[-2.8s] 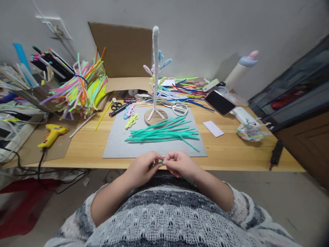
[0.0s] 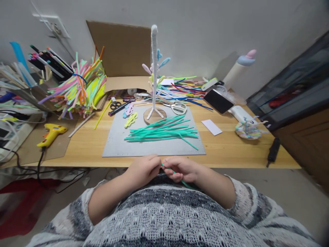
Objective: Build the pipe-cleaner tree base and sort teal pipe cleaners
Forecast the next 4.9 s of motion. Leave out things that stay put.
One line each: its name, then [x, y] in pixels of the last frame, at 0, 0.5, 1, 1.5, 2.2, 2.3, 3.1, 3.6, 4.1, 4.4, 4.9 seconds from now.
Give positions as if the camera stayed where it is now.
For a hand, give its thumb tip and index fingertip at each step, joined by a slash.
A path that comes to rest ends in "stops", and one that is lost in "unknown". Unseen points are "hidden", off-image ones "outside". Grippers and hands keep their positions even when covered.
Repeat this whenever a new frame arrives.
long joined teal pipe-cleaner strand: [162, 166] [162, 168] [161, 171] [162, 171] [162, 168] [162, 169] [147, 177] [162, 163] [152, 151] [143, 148] [139, 147]
bent teal pipe cleaner: [187, 141] [187, 141] [187, 141] [187, 141] [187, 141] [187, 141] [187, 141] [187, 141] [187, 132] [194, 101] [150, 148]
left hand: [159, 167]/[158, 171] [158, 169]/[157, 174] [162, 172]/[158, 174] [160, 173]/[157, 176] [159, 169]/[158, 174] [160, 171]/[159, 175] [139, 180]/[132, 184] [163, 163]/[164, 169] [156, 153]/[156, 156] [154, 148]/[154, 147] [152, 146]/[154, 147]
right hand: [164, 166]/[167, 168] [163, 169]/[166, 166] [164, 170]/[166, 172] [162, 173]/[166, 171] [163, 169]/[168, 168] [164, 170]/[169, 168] [189, 159]/[188, 162] [166, 152]/[163, 150] [188, 126]/[182, 124] [192, 131]/[190, 132] [163, 155]/[164, 159]

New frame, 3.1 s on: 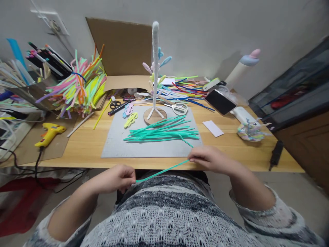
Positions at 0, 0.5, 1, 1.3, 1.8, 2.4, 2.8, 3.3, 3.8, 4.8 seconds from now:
long joined teal pipe-cleaner strand: [147, 179] [162, 165] [152, 153] [142, 149] [139, 149] [126, 153] [123, 163] [128, 163] [132, 158] [153, 150]
bent teal pipe cleaner: [187, 142] [187, 142] [188, 133] [195, 101] [150, 150] [157, 144] [164, 128] hidden hidden hidden
teal pipe cleaner: hidden hidden hidden hidden hidden [162, 123] [162, 123] [161, 122] [163, 125] [165, 156]
left hand: [138, 182]/[130, 186] [163, 165]/[163, 172] [156, 155]/[156, 158] [154, 150]/[154, 148] [151, 148]/[153, 149] [127, 135]/[128, 137] [121, 135]/[124, 136] [134, 143]/[139, 147] [135, 142]/[143, 143] [156, 151]/[156, 152]
right hand: [190, 161]/[189, 164] [166, 154]/[163, 152] [189, 127]/[183, 125] [193, 133]/[191, 133] [163, 157]/[163, 161] [181, 148]/[182, 152] [184, 124]/[182, 122] [156, 119]/[155, 121] [163, 126]/[160, 127] [164, 157]/[157, 153]

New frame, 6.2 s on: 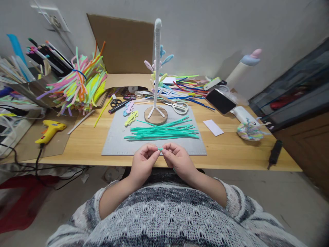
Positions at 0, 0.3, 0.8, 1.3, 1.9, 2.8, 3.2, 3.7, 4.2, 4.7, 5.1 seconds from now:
long joined teal pipe-cleaner strand: [158, 150] [159, 150] [158, 152] [157, 155] [159, 157] [160, 164] [159, 169] [162, 167] stops
teal pipe cleaner: [167, 153] [166, 154] [175, 175] [165, 157] [164, 158] [181, 184] [182, 183] [184, 183] [165, 165] stops
left hand: [161, 151]/[158, 152] [160, 152]/[158, 155] [156, 158]/[162, 154] [158, 158]/[163, 154] [158, 159]/[160, 158] [158, 165]/[159, 164] [157, 171]/[155, 175] [158, 169]/[157, 173] [159, 167]/[160, 169] [159, 169]/[156, 172] [158, 167]/[155, 171]
right hand: [162, 149]/[163, 151] [161, 149]/[163, 152] [162, 152]/[163, 151] [159, 154]/[163, 156] [159, 156]/[163, 157] [162, 164]/[163, 166] [162, 173]/[166, 173] [162, 167]/[166, 168] [163, 165]/[168, 166] [163, 171]/[168, 174] [162, 166]/[166, 169]

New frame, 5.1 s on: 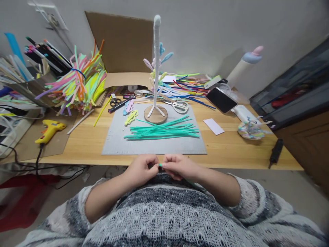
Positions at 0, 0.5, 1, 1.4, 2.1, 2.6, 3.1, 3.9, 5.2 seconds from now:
long joined teal pipe-cleaner strand: [160, 165] [162, 168] [161, 169] [147, 184] [156, 159] [151, 158] [153, 158] [152, 154] [158, 151]
teal pipe cleaner: [163, 166] [185, 183] [174, 179] [166, 177] [159, 157] [156, 154] [157, 154] [155, 152] hidden
teal pipe cleaner: hidden hidden hidden hidden [168, 121] [160, 119] [159, 121] [194, 119] [166, 154]
left hand: [158, 167]/[155, 170] [158, 170]/[157, 174] [161, 171]/[159, 173] [135, 185]/[136, 186] [157, 161]/[154, 169] [152, 157]/[148, 165] [154, 157]/[151, 164] [153, 153]/[153, 157] [161, 152]/[158, 151]
right hand: [161, 165]/[166, 168] [162, 166]/[168, 168] [165, 174]/[167, 179] [178, 166]/[178, 170] [160, 157]/[158, 157] [163, 123]/[157, 122] [156, 122]/[155, 122] [190, 112]/[186, 111] [162, 155]/[161, 153]

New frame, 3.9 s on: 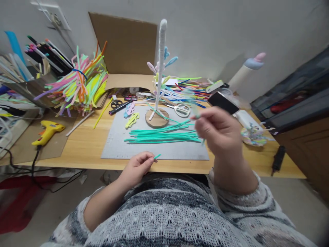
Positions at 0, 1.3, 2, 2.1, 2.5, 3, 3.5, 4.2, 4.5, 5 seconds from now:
long joined teal pipe-cleaner strand: [154, 159] [160, 157] [162, 157] [163, 158] [164, 163] [163, 165] [164, 169] [164, 170] [162, 171] [163, 173]
teal pipe cleaner: [201, 127] [169, 161] [168, 160] [168, 161] [169, 167] [167, 167] [167, 172] [185, 191] [182, 190] [187, 192]
left hand: [156, 159]/[155, 163] [164, 158]/[160, 156] [165, 160]/[162, 159] [165, 161]/[162, 161] [162, 167]/[168, 166] [164, 167]/[168, 162] [162, 172]/[167, 167] [159, 170]/[163, 168] [159, 172]/[158, 174] [158, 175]/[157, 177]
right hand: [198, 119]/[192, 118] [165, 161]/[164, 159] [165, 159]/[166, 163] [165, 158]/[166, 162] [165, 160]/[167, 163] [163, 166]/[168, 168] [164, 168]/[169, 171] [167, 170]/[168, 172] [162, 170]/[166, 171] [163, 174]/[166, 174]

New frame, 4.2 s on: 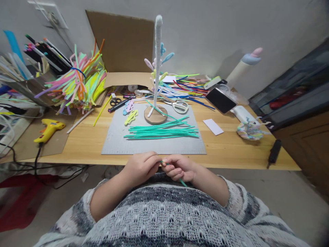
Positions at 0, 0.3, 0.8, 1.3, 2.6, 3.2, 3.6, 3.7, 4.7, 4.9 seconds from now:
long joined teal pipe-cleaner strand: [162, 163] [160, 165] [161, 166] [161, 171] [163, 168] [162, 169] [161, 167] [157, 166] [154, 152] [147, 148]
teal pipe cleaner: [182, 181] [179, 181] [184, 183] [164, 172] [166, 170] [165, 169] [166, 165] [169, 162] [157, 150] [153, 144]
left hand: [158, 163]/[161, 162] [157, 165]/[156, 167] [156, 168]/[155, 171] [160, 172]/[157, 173] [159, 170]/[159, 173] [158, 171]/[156, 175] [155, 171]/[154, 172] [150, 172]/[148, 173] [153, 151]/[153, 157] [148, 147]/[147, 152]
right hand: [165, 163]/[166, 165] [160, 164]/[164, 165] [161, 167]/[164, 167] [164, 178]/[170, 180] [165, 168]/[168, 170] [164, 172]/[166, 173] [168, 166]/[169, 169] [172, 162]/[172, 165] [158, 144]/[158, 145] [168, 119]/[168, 114]

